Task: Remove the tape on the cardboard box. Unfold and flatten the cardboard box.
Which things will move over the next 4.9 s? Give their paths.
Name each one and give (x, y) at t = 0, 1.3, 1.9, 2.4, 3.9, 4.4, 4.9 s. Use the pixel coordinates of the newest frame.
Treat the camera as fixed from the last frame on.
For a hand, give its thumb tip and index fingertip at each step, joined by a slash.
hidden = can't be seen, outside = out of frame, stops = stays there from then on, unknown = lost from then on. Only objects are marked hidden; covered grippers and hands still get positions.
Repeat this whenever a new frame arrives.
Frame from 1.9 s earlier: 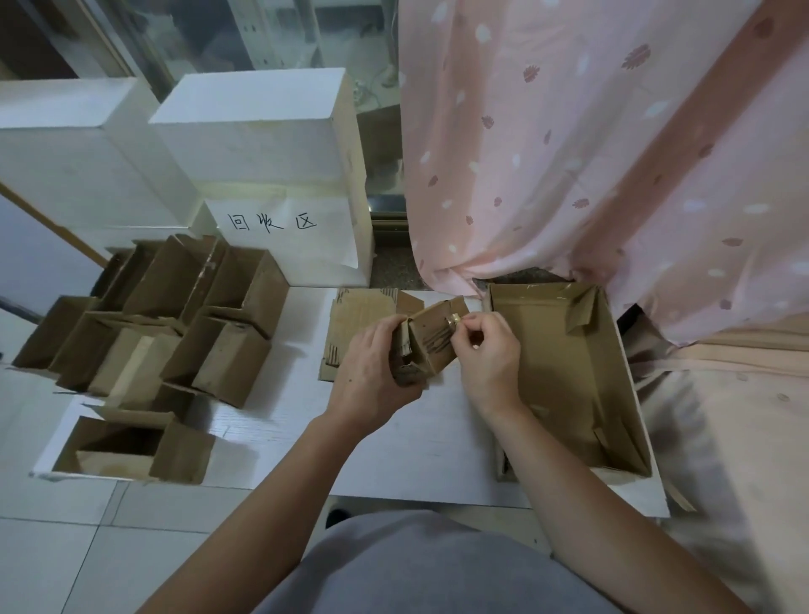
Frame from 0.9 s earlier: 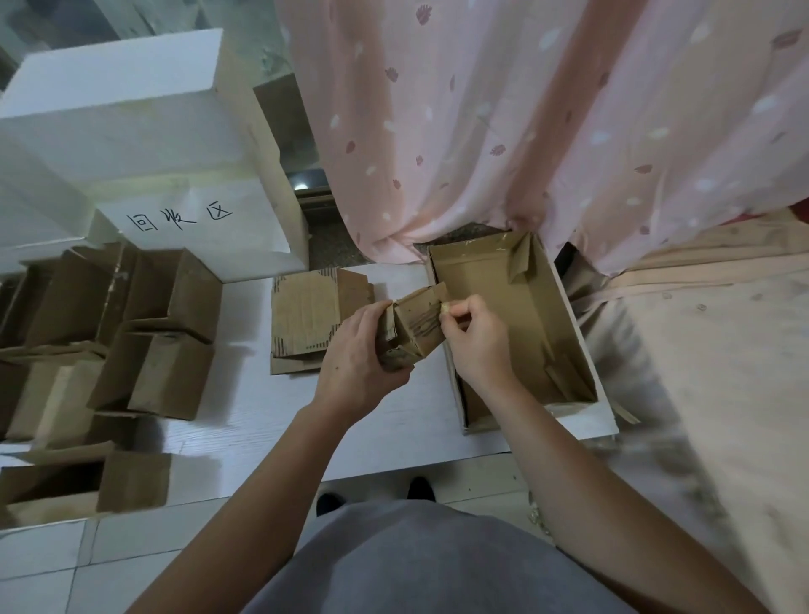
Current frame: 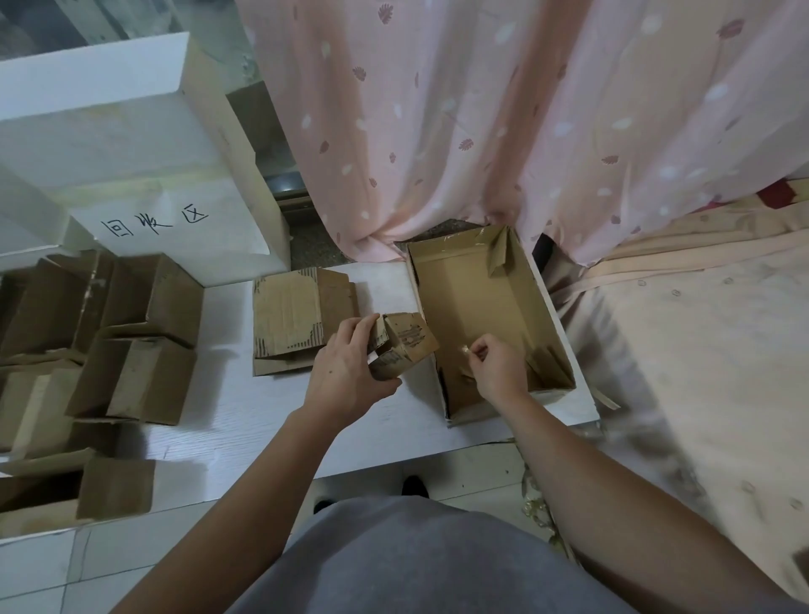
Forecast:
small cardboard box with torn flaps: (399, 344) (302, 337) (269, 338) (256, 322) (261, 315) (263, 318) (256, 330)
left hand: (401, 379)/(374, 313) (263, 328)/(256, 315) (263, 371)/(227, 310) (254, 355)/(214, 306) (203, 327)/(206, 290) (238, 348)/(199, 283) (236, 340)/(202, 307)
right hand: (471, 354)/(471, 353) (320, 358)/(315, 292) (277, 366)/(299, 281) (272, 355)/(295, 295) (316, 295)/(298, 265) (320, 292)/(320, 272) (328, 287)/(292, 289)

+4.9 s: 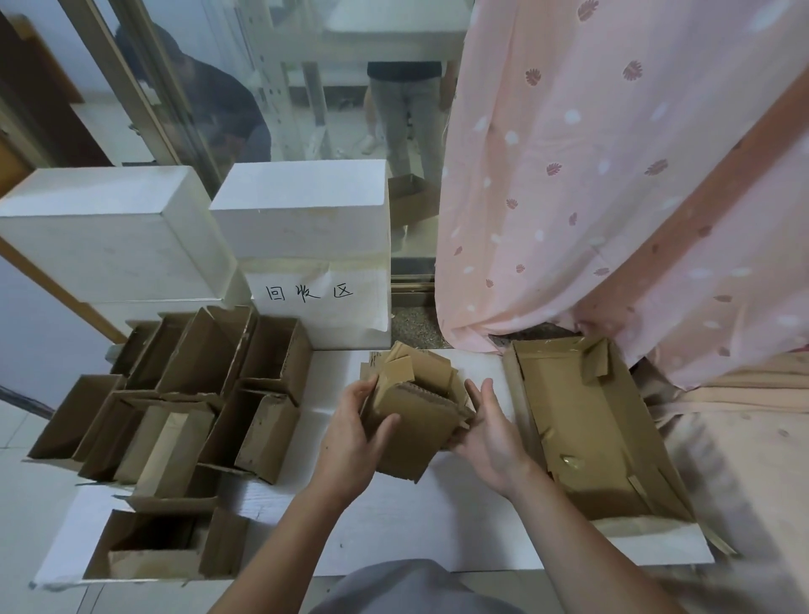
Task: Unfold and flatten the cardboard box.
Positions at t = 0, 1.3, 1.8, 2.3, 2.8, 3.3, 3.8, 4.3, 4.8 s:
small cardboard box with torn flaps: (415, 411) (400, 423) (401, 470) (412, 437) (407, 398) (407, 401) (402, 394) (397, 397) (391, 392)
left hand: (397, 418)/(377, 384) (372, 414)/(354, 374) (386, 484)/(364, 428) (399, 452)/(385, 414) (391, 410)/(374, 380) (391, 421)/(397, 397) (401, 418)/(399, 387) (391, 425)/(393, 389) (384, 415)/(387, 395)
right hand: (482, 382)/(446, 378) (433, 426)/(448, 377) (436, 472)/(444, 428) (445, 444)/(452, 405) (429, 405)/(437, 376) (426, 410)/(427, 388) (408, 421)/(414, 388) (402, 422)/(408, 389) (406, 419)/(401, 397)

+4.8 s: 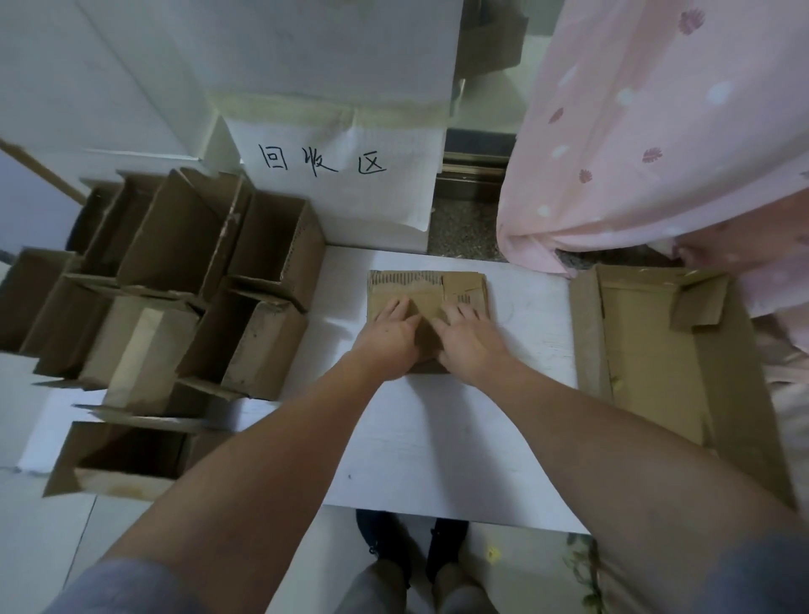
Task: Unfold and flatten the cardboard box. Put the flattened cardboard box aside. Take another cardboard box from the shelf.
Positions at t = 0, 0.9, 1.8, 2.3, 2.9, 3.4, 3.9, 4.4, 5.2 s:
taped brown cardboard box: (133, 461) (133, 461) (133, 461) (136, 468) (174, 451) (173, 461) (288, 406) (360, 359) (433, 336)
left hand: (412, 341)/(418, 314) (306, 372)/(287, 330) (106, 463)/(97, 418) (27, 485)/(30, 423) (77, 506)/(88, 452) (37, 538)/(49, 460) (197, 435)/(179, 353) (298, 353)/(284, 335) (385, 398)/(349, 297)
right hand: (439, 349)/(436, 320) (336, 353)/(316, 297) (149, 461)/(134, 403) (103, 478)/(147, 397) (133, 538)/(194, 462) (144, 519)/(186, 480) (305, 421)/(317, 432) (357, 394)/(415, 338) (448, 373)/(495, 328)

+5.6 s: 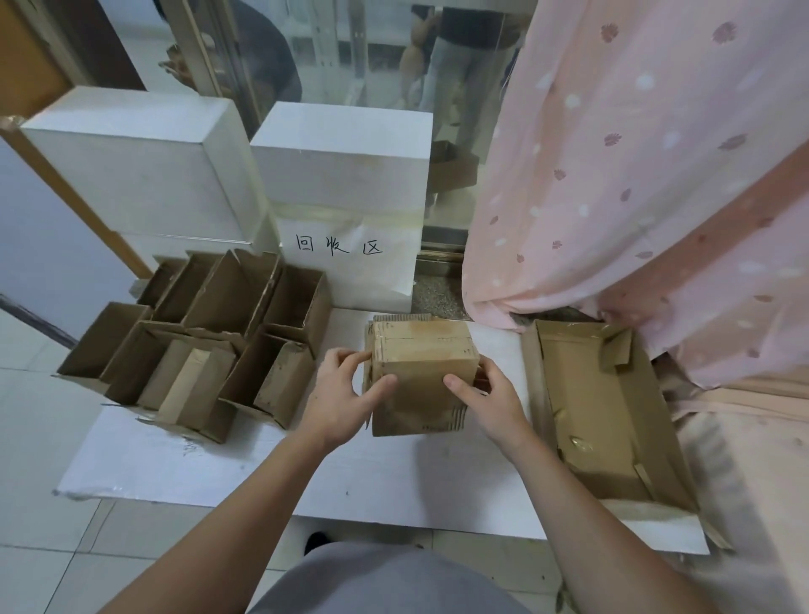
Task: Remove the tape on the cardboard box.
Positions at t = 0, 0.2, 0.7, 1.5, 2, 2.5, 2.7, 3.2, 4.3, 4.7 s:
taped brown cardboard box: (422, 375) (418, 378) (400, 371) (409, 383) (412, 393) (400, 385) stops
left hand: (396, 375)/(370, 349) (398, 380)/(369, 350) (404, 379)/(362, 338) (430, 402)/(384, 318) (425, 405)/(382, 331) (421, 402)/(370, 329) (427, 406)/(379, 333) (432, 404)/(381, 334) (431, 398)/(377, 330) (436, 406)/(379, 320)
right hand: (446, 380)/(460, 357) (447, 371)/(451, 358) (419, 365)/(441, 325) (414, 379)/(430, 337) (413, 373)/(424, 349) (393, 379)/(411, 343) (392, 369)/(404, 341) (398, 369)/(403, 337) (402, 376)/(403, 347) (425, 343)/(422, 348)

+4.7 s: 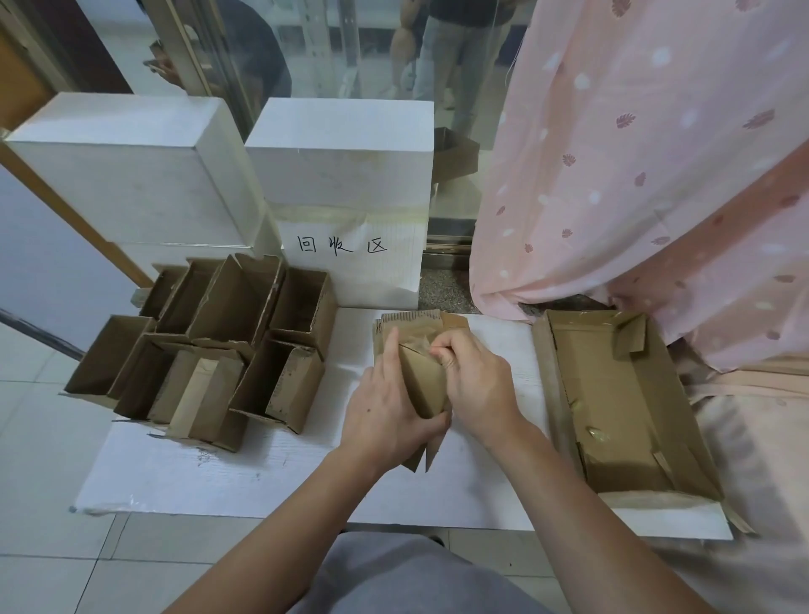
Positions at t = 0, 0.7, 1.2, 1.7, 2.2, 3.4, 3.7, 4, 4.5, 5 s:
taped brown cardboard box: (421, 389) (416, 394) (410, 401) (407, 402) (410, 388) (407, 399) (404, 386) (395, 390) (379, 387) (360, 382)
left hand: (454, 411)/(391, 324) (441, 414)/(393, 336) (427, 422)/(385, 339) (427, 421)/(387, 343) (430, 425)/(399, 345) (437, 416)/(414, 362) (423, 404)/(395, 351) (420, 410)/(390, 351) (408, 406)/(374, 348) (385, 407)/(354, 345)
right hand: (439, 346)/(436, 352) (416, 367)/(407, 361) (416, 356)/(413, 358) (420, 357)/(408, 354) (439, 351)/(418, 341) (426, 375)/(415, 369) (412, 373)/(411, 351) (393, 378)/(392, 375) (373, 371)/(373, 374) (374, 363)/(377, 368)

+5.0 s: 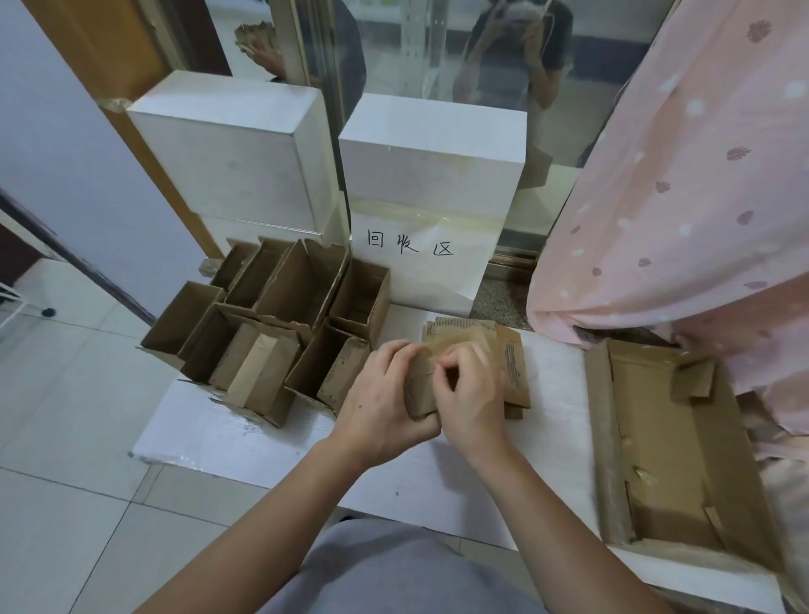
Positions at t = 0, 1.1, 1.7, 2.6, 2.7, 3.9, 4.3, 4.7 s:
taped brown cardboard box: (423, 384) (447, 388) (443, 402) (432, 412) (435, 414) (443, 413) (448, 406) (454, 405)
left hand: (445, 413)/(422, 346) (464, 416)/(444, 345) (462, 434)/(443, 363) (439, 444)/(427, 376) (443, 447)/(430, 378) (441, 443)/(434, 363) (447, 439)/(431, 362) (451, 445)/(438, 362)
right hand: (439, 367)/(442, 372) (465, 363)/(466, 367) (463, 386)/(468, 391) (443, 401)/(441, 401) (456, 400)/(457, 401) (489, 389)/(490, 394) (459, 396)/(461, 391) (494, 387)/(493, 391)

